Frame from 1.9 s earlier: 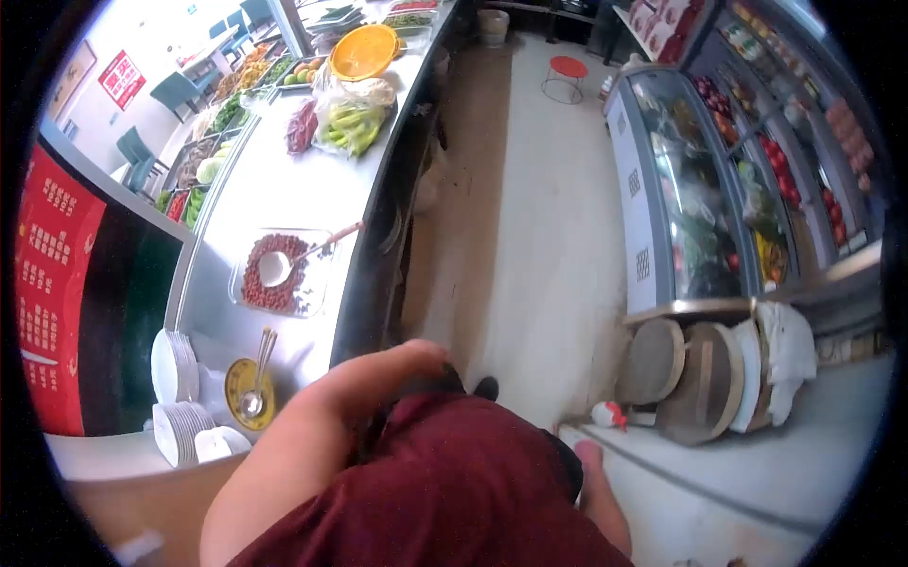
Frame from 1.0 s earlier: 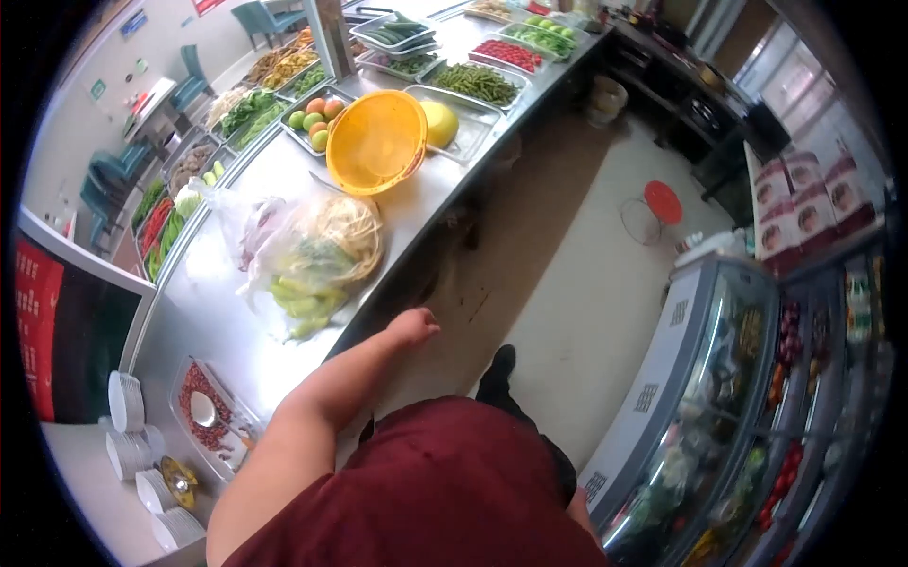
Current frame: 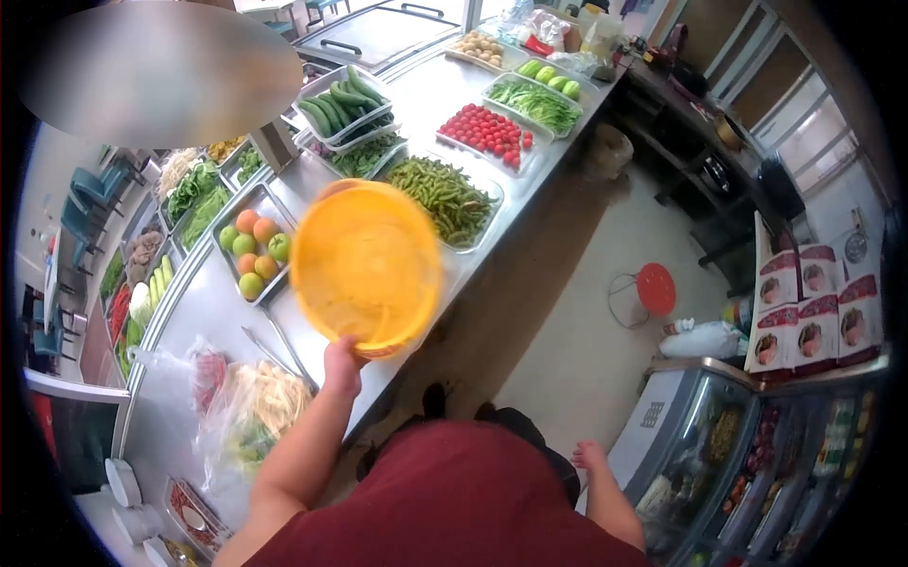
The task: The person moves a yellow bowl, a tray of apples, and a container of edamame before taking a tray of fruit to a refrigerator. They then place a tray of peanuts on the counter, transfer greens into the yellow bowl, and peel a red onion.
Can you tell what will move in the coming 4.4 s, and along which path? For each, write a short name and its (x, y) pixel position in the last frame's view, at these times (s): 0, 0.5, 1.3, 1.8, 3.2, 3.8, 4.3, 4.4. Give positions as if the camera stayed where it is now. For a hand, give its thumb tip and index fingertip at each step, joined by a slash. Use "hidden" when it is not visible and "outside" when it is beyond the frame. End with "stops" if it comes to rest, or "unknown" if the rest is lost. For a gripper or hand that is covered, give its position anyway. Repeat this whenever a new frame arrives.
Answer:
yellow plastic colander bowl: (366, 268) (606, 230) (644, 176) (625, 151) (623, 110) (619, 123) (614, 118) (617, 129)
clear tray of long cucumbers: (340, 105) (340, 105) (342, 104) (354, 83) (455, 69) stops
clear tray of short cucumbers: (349, 130) (349, 130) (349, 130) (349, 130) (348, 120) (372, 105) (407, 97) (407, 97)
left hand: (355, 337)/(363, 326) (559, 255)/(554, 255) (359, 121)/(362, 131) (374, 101)/(374, 101) (391, 117)/(386, 129) (401, 106)/(400, 108) (447, 105)/(454, 108) (458, 100)/(464, 107)
right hand: (575, 444)/(573, 446) (646, 275)/(629, 271) (661, 210)/(655, 209) (650, 176)/(645, 178) (645, 136)/(642, 143) (642, 140)/(639, 146) (636, 135)/(632, 146) (638, 145)/(635, 154)

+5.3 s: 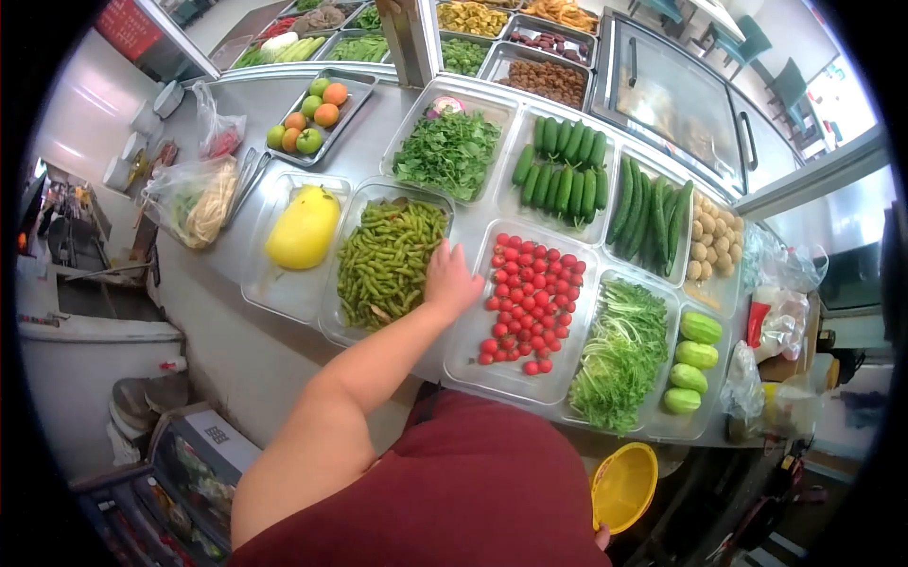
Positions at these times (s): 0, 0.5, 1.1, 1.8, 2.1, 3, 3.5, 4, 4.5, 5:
yellow plastic colander bowl: (623, 488) (594, 518) (635, 482) (238, 277) (202, 251) (139, 189) (175, 163) stops
left hand: (474, 275)/(455, 244) (444, 278)/(438, 251) (368, 392)/(366, 366) (205, 315)/(212, 305) (185, 292)/(190, 285) (139, 212)/(144, 211) (147, 203)/(152, 206) (208, 248)/(215, 239) (253, 269)/(257, 263) (255, 270)/(261, 264)
right hand: (604, 520)/(600, 516) (570, 544)/(568, 539) (601, 535)/(610, 515) (275, 345)/(289, 329) (261, 321)/(273, 314) (272, 289)/(284, 289) (261, 313)/(271, 314) (293, 220)/(308, 206) (297, 209)/(326, 201) (294, 214)/(326, 206)

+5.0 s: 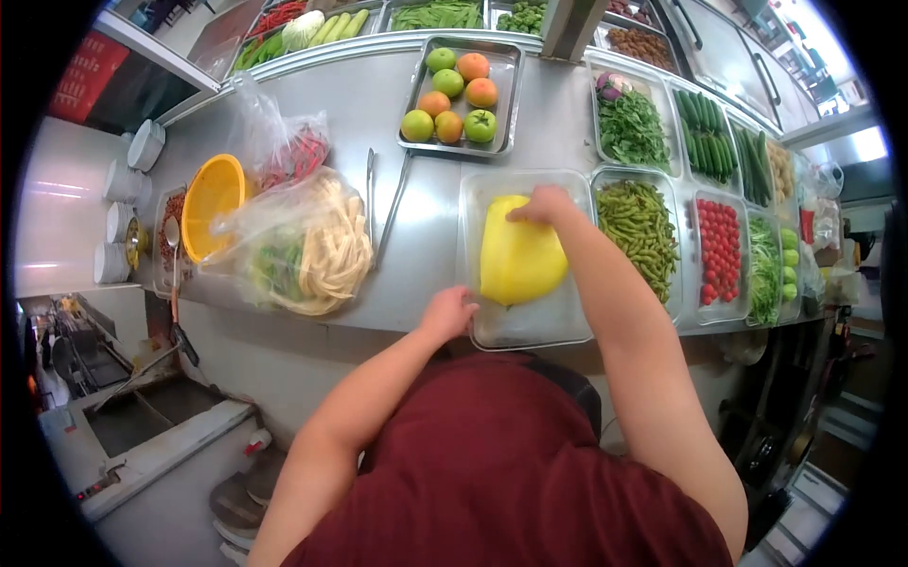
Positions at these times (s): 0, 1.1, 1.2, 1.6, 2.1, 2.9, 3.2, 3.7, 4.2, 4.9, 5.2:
large yellow squash piece: (521, 251) (533, 298) (538, 299) (524, 292) (521, 292) (522, 251) stops
left hand: (472, 306)/(470, 295) (468, 314)/(463, 316) stops
right hand: (512, 221)/(536, 202) (549, 271)/(572, 264) (565, 275)/(584, 274) (562, 279)/(573, 285) (529, 334)/(521, 294) (520, 333)/(514, 308) (523, 297)/(529, 268) (538, 282)/(546, 258) (556, 310)/(557, 297) (555, 313)/(548, 310) (530, 329)/(530, 315)

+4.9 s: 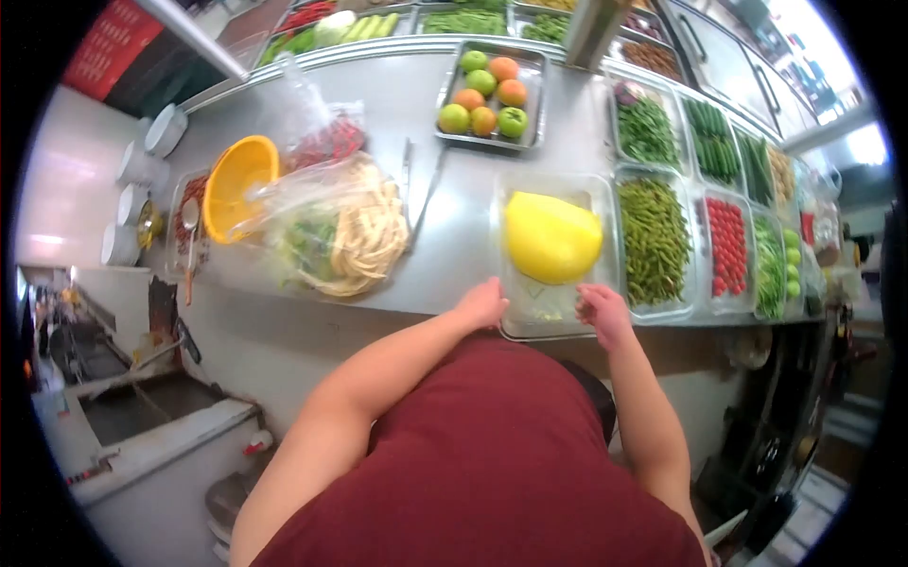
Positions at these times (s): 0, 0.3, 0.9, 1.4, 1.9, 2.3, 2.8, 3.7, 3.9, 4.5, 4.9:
beige cleaning cloth: hidden hidden hidden hidden hidden hidden hidden (249, 428) (231, 433) (283, 510) (338, 488)
left hand: (503, 303)/(497, 299) (508, 303)/(498, 297) (456, 309)/(451, 307) (373, 364)/(373, 361) (345, 422)/(345, 421) (294, 325)/(296, 326) (292, 283)/(295, 283) (222, 420)/(225, 419) (215, 438)/(216, 435) (266, 491)/(270, 489) (287, 483)/(282, 466)
right hand: (586, 291)/(578, 290) (562, 309)/(560, 297) (562, 313)/(565, 293) (494, 306)/(499, 289) (422, 364)/(420, 346) (408, 380)/(417, 365) (369, 394)/(378, 381) (449, 468)/(455, 457) (441, 470)/(447, 457) (337, 478)/(327, 462) (406, 495)/(408, 484)

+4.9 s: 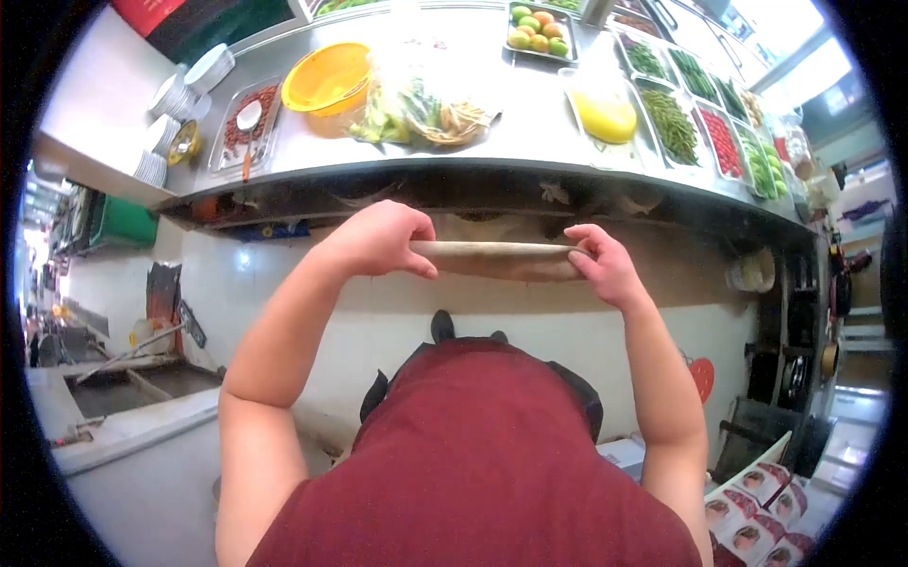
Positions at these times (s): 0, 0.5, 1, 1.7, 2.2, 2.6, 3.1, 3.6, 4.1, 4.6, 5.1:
beige cleaning cloth: (497, 259) (545, 208) (540, 280) (578, 237) (558, 241) (562, 276) (548, 243) (599, 211) (670, 169) (620, 164) (607, 161)
left hand: (429, 256)/(424, 232) (441, 160)/(474, 144) (443, 282)/(452, 282) (492, 253)/(488, 252) (479, 217)/(488, 201) (470, 211)/(475, 201) (537, 244)/(549, 233) (600, 261)/(608, 245) (579, 144)/(568, 147) (582, 137)/(581, 147) (585, 134)/(583, 144)
right hand: (572, 261)/(572, 245) (648, 231)/(637, 216) (609, 268)/(598, 256) (626, 249)/(614, 204) (632, 281)/(625, 247) (663, 278)/(660, 261) (573, 259)/(566, 232) (630, 219)/(611, 210) (646, 153)/(648, 151) (606, 154)/(604, 151) (602, 157)/(599, 161)

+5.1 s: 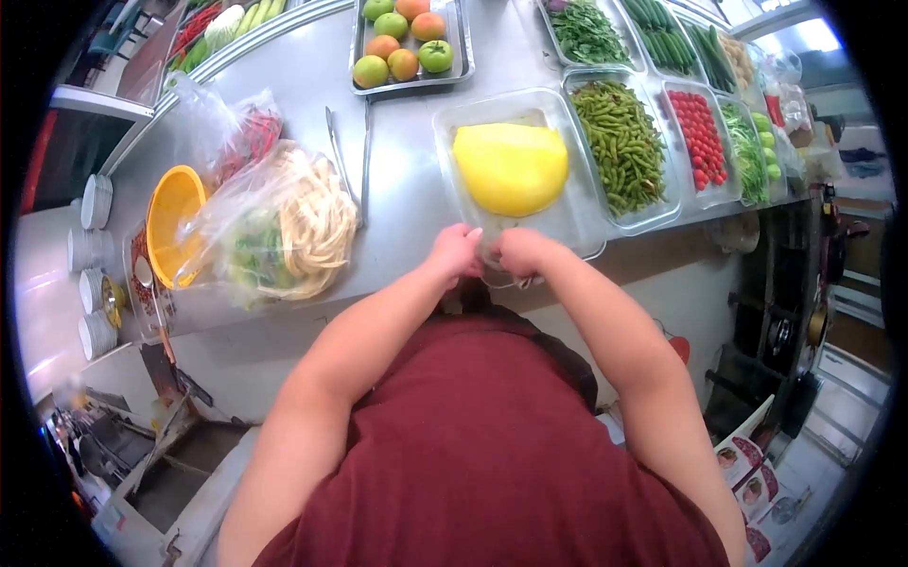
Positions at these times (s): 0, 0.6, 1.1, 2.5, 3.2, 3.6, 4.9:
clear container of edamame: (620, 149) (620, 149) (620, 149) (620, 149) (620, 149) (620, 149) (653, 263)
clear plastic squash tray: (518, 187) (516, 188) (516, 188) (523, 184) (524, 184) (531, 184) (540, 178)
beige cleaning cloth: (515, 265) (592, 247) (524, 264) (603, 277) (636, 294) (645, 327) (627, 351)
left hand: (480, 230)/(481, 240) (482, 230)/(483, 239) (483, 228)/(483, 238) (483, 233)/(478, 226) (486, 232)/(479, 224) (485, 232)/(479, 225) (483, 229)/(472, 202)
right hand: (506, 264)/(504, 262) (583, 240)/(577, 243) (509, 264)/(511, 262) (599, 244)/(598, 241) (650, 263)/(637, 261) (668, 305)/(665, 302) (655, 337)/(652, 334)

